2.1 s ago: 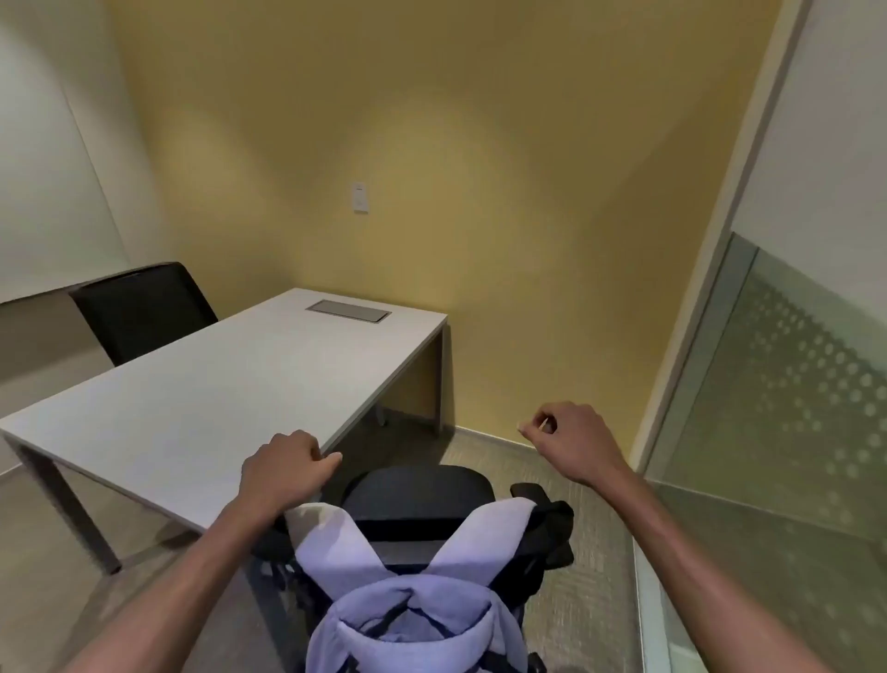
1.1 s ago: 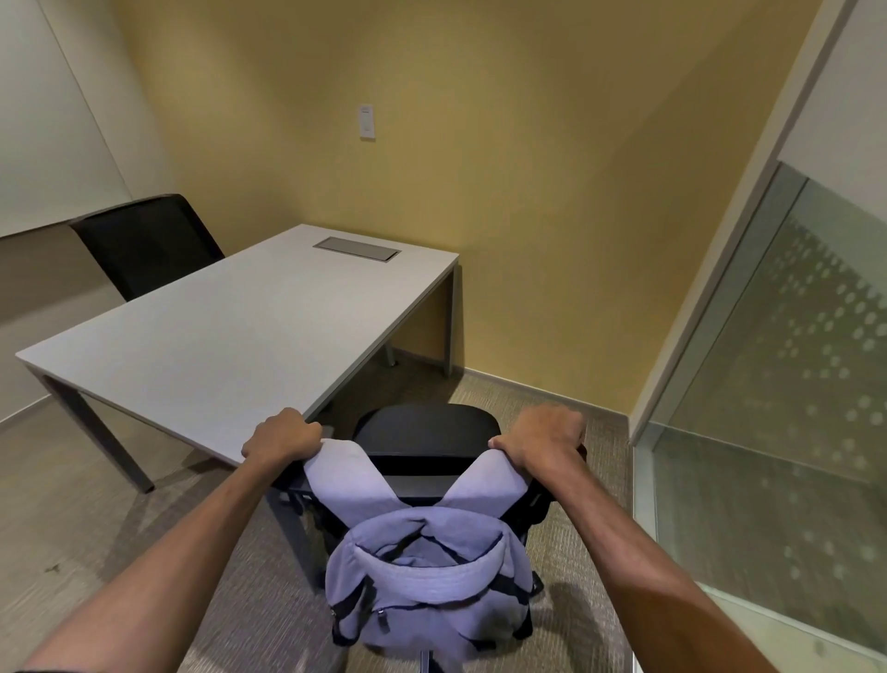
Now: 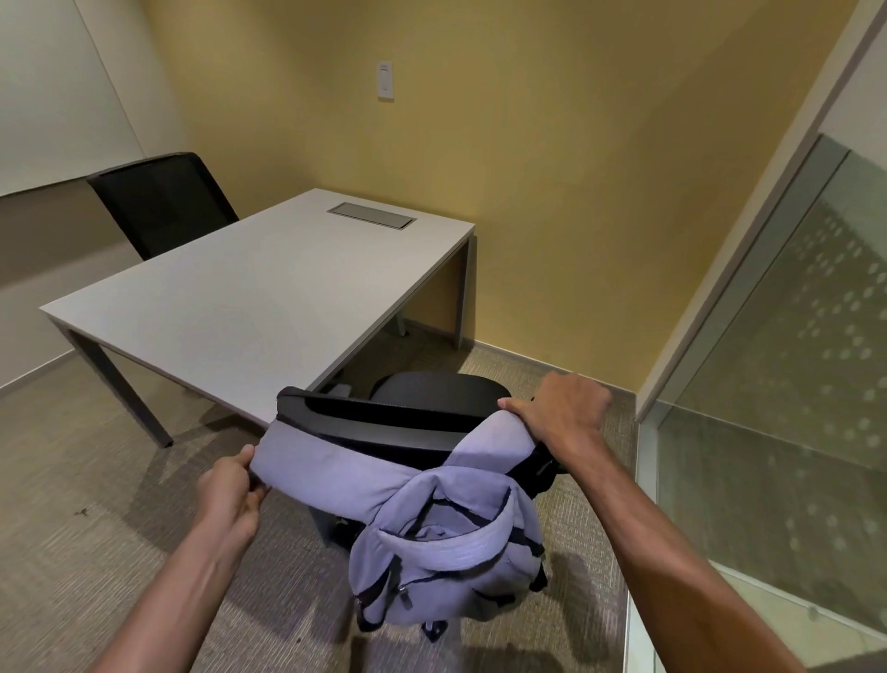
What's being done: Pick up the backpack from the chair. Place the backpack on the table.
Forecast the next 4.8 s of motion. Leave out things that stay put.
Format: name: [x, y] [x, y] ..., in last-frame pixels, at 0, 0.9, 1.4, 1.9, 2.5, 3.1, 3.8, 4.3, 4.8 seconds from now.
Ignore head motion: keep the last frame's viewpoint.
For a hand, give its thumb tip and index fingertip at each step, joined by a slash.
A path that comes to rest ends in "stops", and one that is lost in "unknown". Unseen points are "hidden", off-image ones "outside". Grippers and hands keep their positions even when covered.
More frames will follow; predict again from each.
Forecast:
gray backpack: [443, 538] [516, 557] [626, 543] [734, 488] [837, 466] [847, 423] outside outside [743, 112]
left hand: [253, 454]/[261, 443] [368, 454]/[373, 456] [519, 527]/[494, 477] [575, 477]/[593, 483] [637, 365]/[642, 379] [656, 242]/[662, 243] [678, 296]/[651, 268] [698, 98]/[673, 111] [575, 86]/[568, 90]
right hand: [494, 397]/[547, 411] [607, 421]/[617, 423] [689, 369]/[699, 382] [881, 227]/outside outside outside outside outside [756, 144]/[768, 134]

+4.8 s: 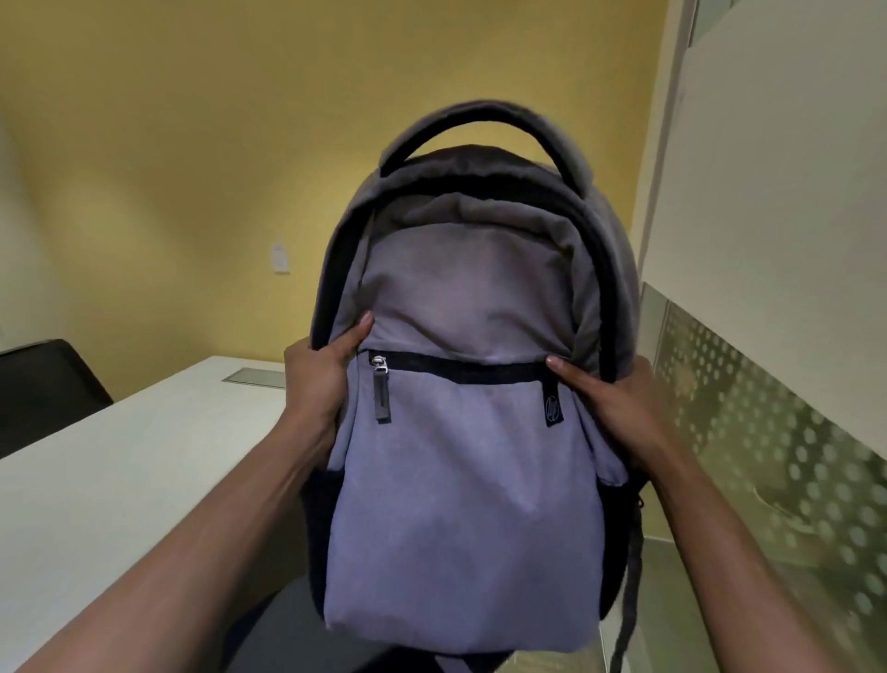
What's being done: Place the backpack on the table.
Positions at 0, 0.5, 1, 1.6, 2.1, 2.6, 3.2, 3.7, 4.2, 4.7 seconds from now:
gray backpack: [474, 389] [441, 374] [435, 365] [410, 358] [383, 348] [362, 336] [334, 335] [337, 340] [342, 337] [343, 336]
left hand: [371, 313]/[367, 315] [371, 315]/[370, 321] [393, 317]/[391, 322] [373, 309]/[370, 315] [359, 305]/[357, 313] [338, 313]/[325, 316] [326, 347]/[323, 352] [308, 361]/[309, 364] [319, 356]/[319, 359] [327, 358]/[327, 361]
right hand: [548, 356]/[558, 344] [495, 338]/[500, 337] [485, 335]/[488, 324] [455, 322]/[453, 311] [422, 316]/[425, 326] [392, 304]/[401, 315] [358, 306]/[364, 319] [360, 314]/[364, 329] [361, 310]/[375, 309] [361, 334]/[381, 317]

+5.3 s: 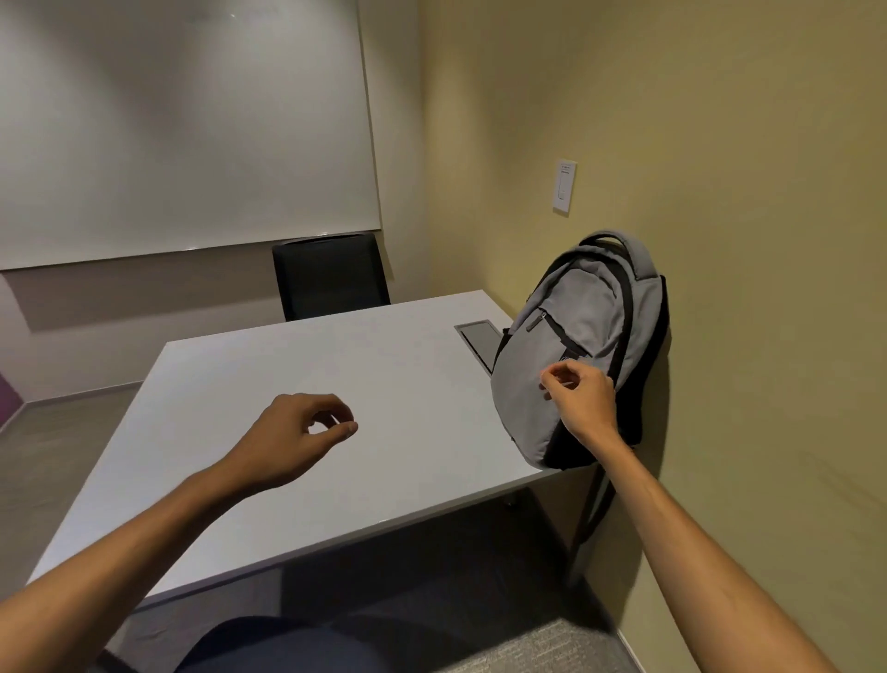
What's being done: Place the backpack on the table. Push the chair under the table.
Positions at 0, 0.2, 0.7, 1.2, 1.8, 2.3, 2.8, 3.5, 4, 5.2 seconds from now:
black office chair: [277, 655] [277, 655] [277, 655] [277, 655] [277, 655] hidden outside outside outside [163, 672]
left hand: [352, 422]/[354, 424] [275, 471]/[278, 469] outside outside unknown
right hand: [543, 375]/[543, 381] [487, 420]/[487, 425] outside outside unknown

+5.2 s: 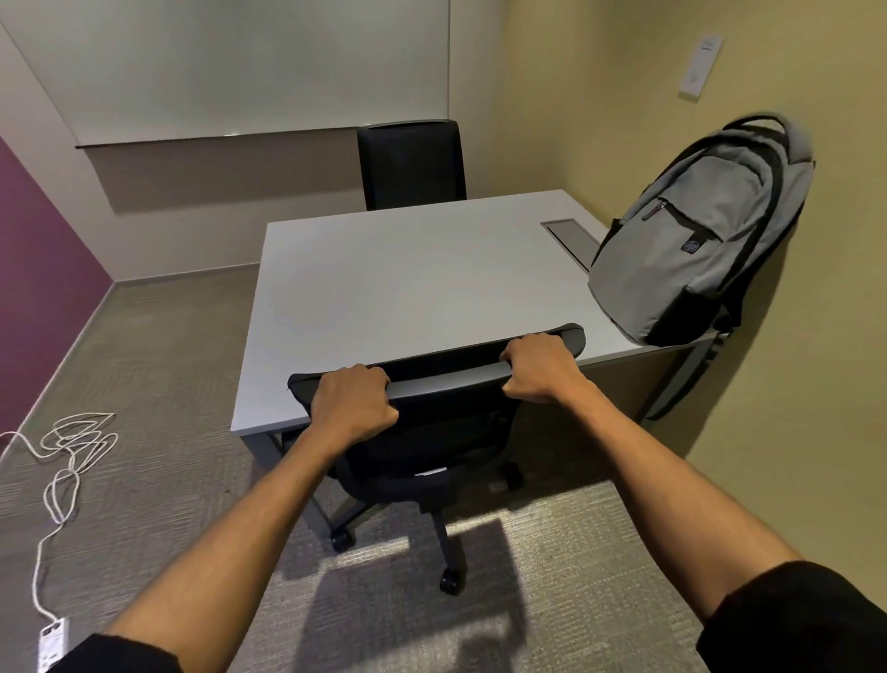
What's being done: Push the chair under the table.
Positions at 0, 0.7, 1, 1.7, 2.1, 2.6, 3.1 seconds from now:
black office chair: [430, 427] [417, 418] [416, 419] [433, 439] [446, 434] [456, 411] [459, 406]
left hand: [383, 406]/[376, 402] [359, 389]/[360, 384] [360, 391]/[362, 376] [373, 418]/[374, 411] [396, 403]/[394, 395] [417, 378]/[415, 370] [433, 374]/[425, 366]
right hand: [510, 381]/[499, 361] [484, 367]/[472, 347] [480, 370]/[474, 354] [508, 402]/[508, 393] [522, 384]/[520, 371] [537, 361]/[528, 343] [544, 352]/[535, 332]

